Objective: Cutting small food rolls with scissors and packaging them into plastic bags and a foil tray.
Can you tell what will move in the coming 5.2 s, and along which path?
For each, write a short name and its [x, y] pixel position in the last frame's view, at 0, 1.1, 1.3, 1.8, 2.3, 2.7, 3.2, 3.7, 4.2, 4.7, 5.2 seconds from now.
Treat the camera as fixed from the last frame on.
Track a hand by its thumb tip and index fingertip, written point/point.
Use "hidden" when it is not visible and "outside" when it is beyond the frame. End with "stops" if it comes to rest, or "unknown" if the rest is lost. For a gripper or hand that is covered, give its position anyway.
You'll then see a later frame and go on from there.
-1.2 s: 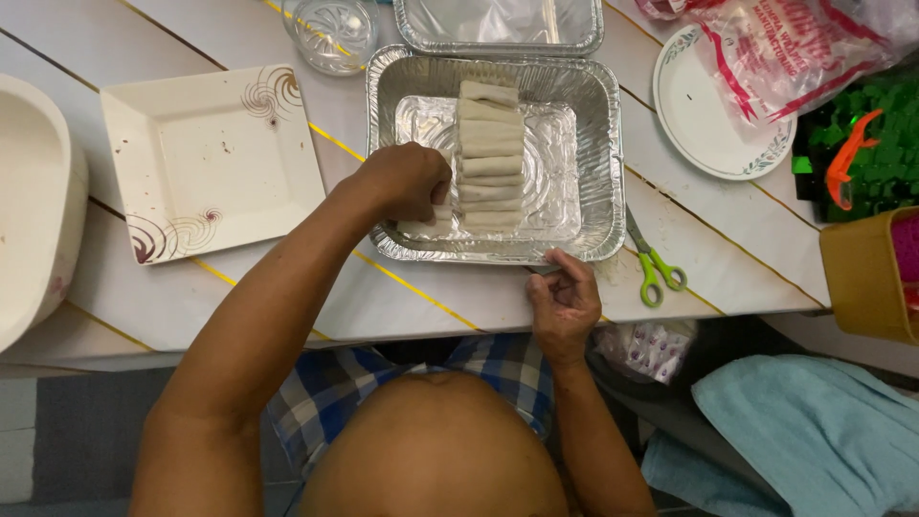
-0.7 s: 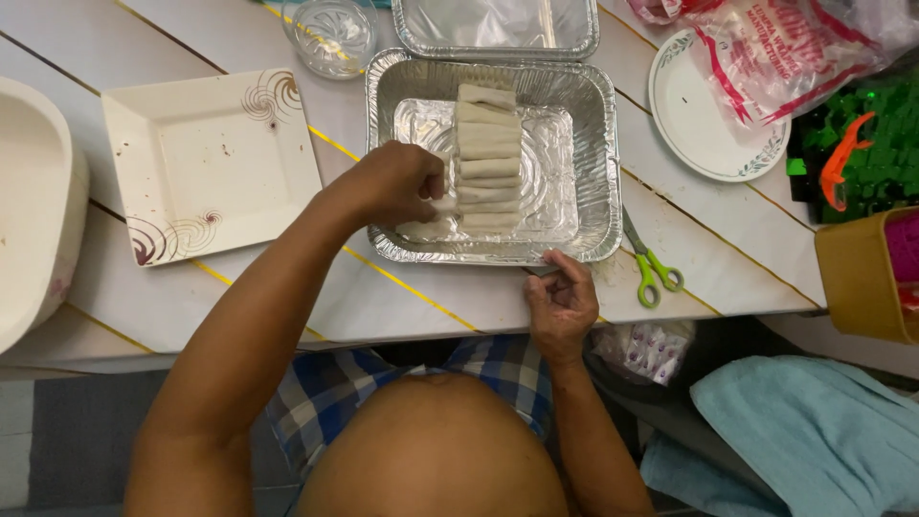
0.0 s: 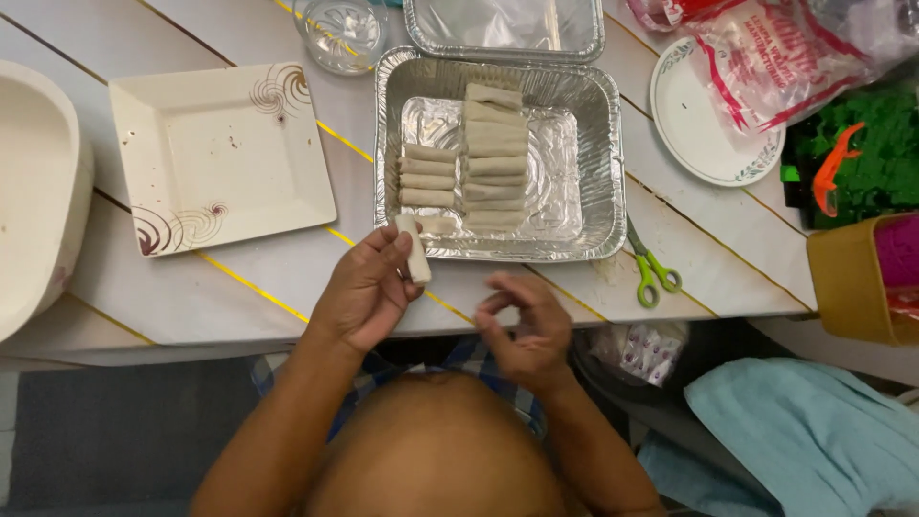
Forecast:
small white spring roll: [412, 247] [405, 278] [400, 278] [401, 286] [403, 288] [402, 288] [404, 290] [421, 167] hidden hidden hidden
left hand: [409, 236]/[413, 231] [410, 270]/[411, 263] [398, 272]/[399, 262] [405, 285]/[397, 269] [411, 292]/[397, 270] [415, 298]/[396, 274] [415, 299]/[393, 265] [416, 187]/[428, 157] [427, 179]/[447, 172] [428, 180]/[443, 178] [427, 190]/[443, 180]
right hand: [476, 315]/[500, 277] [428, 300]/[429, 283] [433, 302]/[434, 278] [425, 309]/[430, 281] [436, 298]/[436, 281] [440, 305]/[447, 274] [441, 304]/[441, 297] [479, 308]/[481, 288] [497, 303]/[502, 281] stops

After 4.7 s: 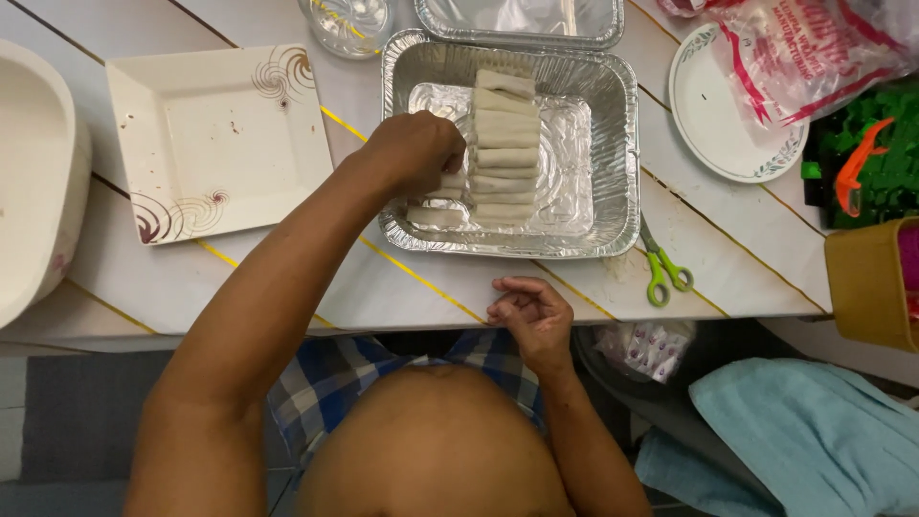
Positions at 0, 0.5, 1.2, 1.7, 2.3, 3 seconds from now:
small white spring roll: hidden hidden hidden [432, 196] [414, 284] [416, 315]
left hand: [432, 174]/[448, 173] [431, 185]/[448, 175] [433, 185]/[446, 174] [424, 216]/[427, 193] [422, 305]/[419, 272] [425, 336]/[424, 302]
right hand: [501, 305]/[507, 281] [500, 307]/[505, 282] [499, 308]/[504, 285] [495, 312]/[502, 286] [470, 313]/[476, 285] [435, 322]/[439, 307]

